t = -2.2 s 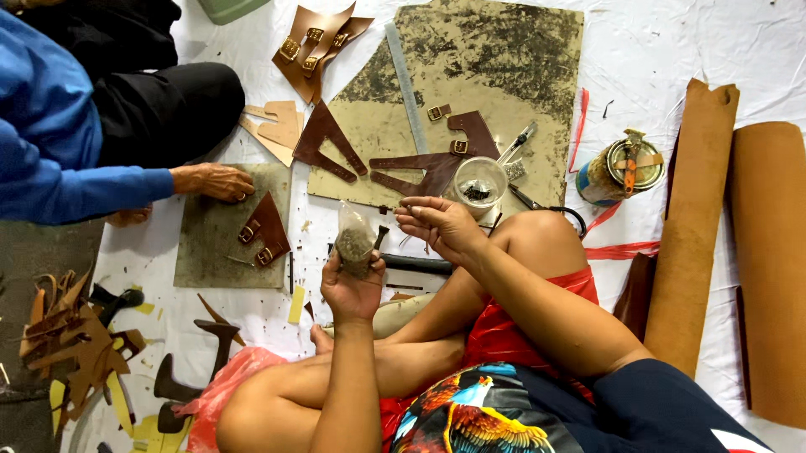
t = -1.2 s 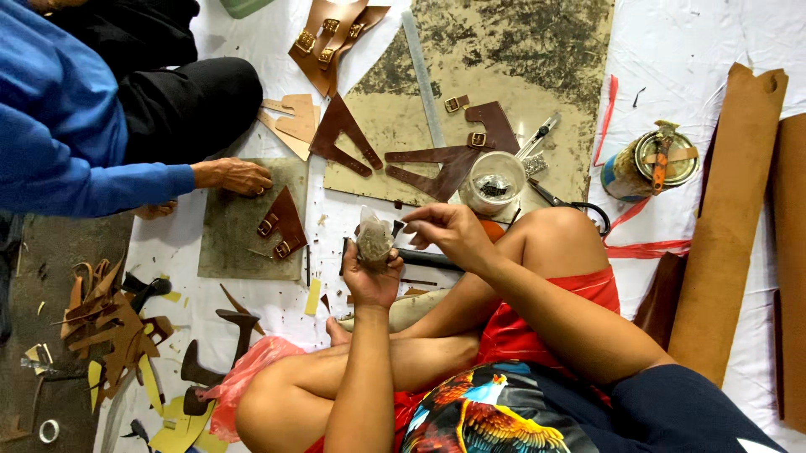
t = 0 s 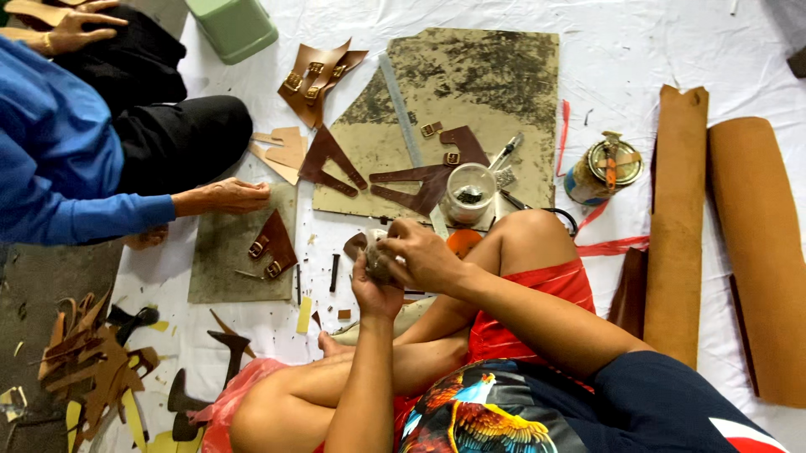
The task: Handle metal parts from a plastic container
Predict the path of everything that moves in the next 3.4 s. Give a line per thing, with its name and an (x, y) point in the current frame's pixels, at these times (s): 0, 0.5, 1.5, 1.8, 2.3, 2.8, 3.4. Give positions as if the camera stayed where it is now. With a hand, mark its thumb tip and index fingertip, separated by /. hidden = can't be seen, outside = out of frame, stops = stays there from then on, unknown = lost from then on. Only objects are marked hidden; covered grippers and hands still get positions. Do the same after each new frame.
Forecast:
larger clear plastic bag of metal rivets: (378, 258) (395, 240) (532, 123) (525, 125) (513, 128) (531, 127) (506, 183)
small clear plastic bag of dark metal studs: (469, 195) (469, 195) (471, 187) (473, 195) (475, 188) (474, 174) (418, 243)
left hand: (361, 253)/(374, 248) (377, 249)/(397, 245) (469, 177)/(462, 175) (469, 182)/(460, 182) (468, 185)/(463, 184) (464, 162)/(463, 170) (399, 235)/(402, 242)
right hand: (382, 257)/(381, 250) (403, 244)/(407, 243) (552, 126)/(548, 123) (545, 124)/(541, 121) (534, 129)/(532, 128) (548, 128)/(549, 129) (522, 177)/(528, 171)

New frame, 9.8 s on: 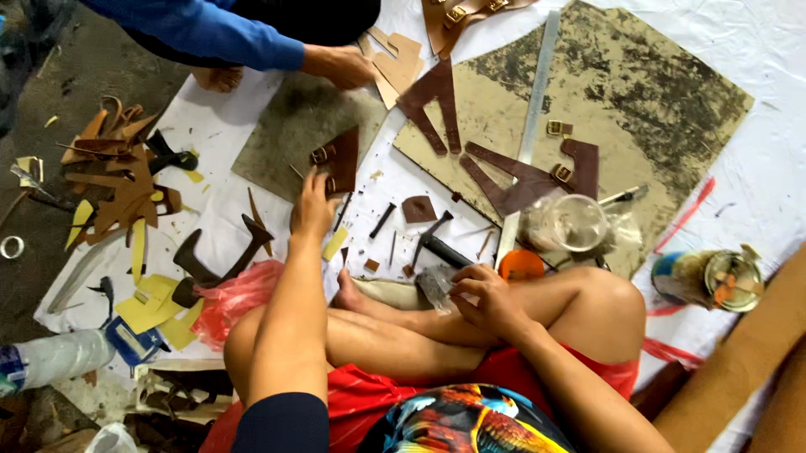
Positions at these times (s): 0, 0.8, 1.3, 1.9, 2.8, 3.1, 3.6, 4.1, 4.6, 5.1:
larger clear plastic bag of metal rivets: (615, 235) (615, 235) (615, 235) (603, 236) (609, 234) (593, 229) (589, 231) (600, 225) (605, 230) (610, 236)
left hand: (337, 203)/(326, 175) (360, 190)/(355, 166) (494, 232)/(501, 224) (445, 230)/(447, 230) (442, 236)/(446, 236) (443, 236)/(447, 236) (443, 235)/(447, 234) (446, 234)/(449, 233) (444, 224)/(449, 223) (398, 182)/(426, 180)
right hand: (453, 300)/(451, 296) (473, 256)/(472, 251) (520, 264)/(530, 239) (644, 232)/(641, 229) (631, 245)/(617, 243) (622, 239)/(615, 235) (615, 238)/(613, 239) (618, 237)/(616, 235) (616, 228)/(615, 224) (446, 198)/(440, 191)

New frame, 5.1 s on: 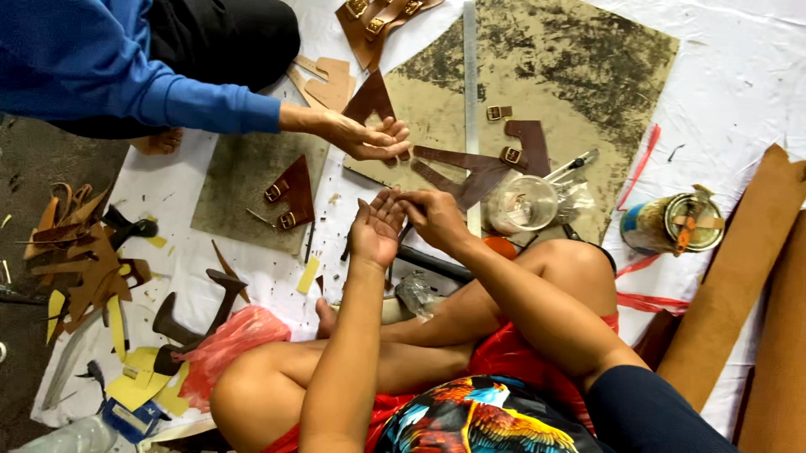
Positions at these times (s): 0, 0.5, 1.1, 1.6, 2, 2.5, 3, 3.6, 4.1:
left hand: (359, 197)/(386, 189) (318, 200)/(354, 181) (326, 198)/(352, 173) (313, 195)/(353, 172) (319, 195)/(354, 179) (327, 199)/(360, 190) (343, 177)/(365, 153) (350, 200)/(378, 180) (329, 262)/(400, 227)
right hand: (403, 204)/(397, 198) (512, 258)/(507, 247) (547, 256)/(554, 255) (549, 254)/(556, 255) (554, 245)/(558, 242) (581, 203)/(588, 208) (586, 180)/(596, 173) (618, 236)/(623, 225) (399, 302)/(400, 291)

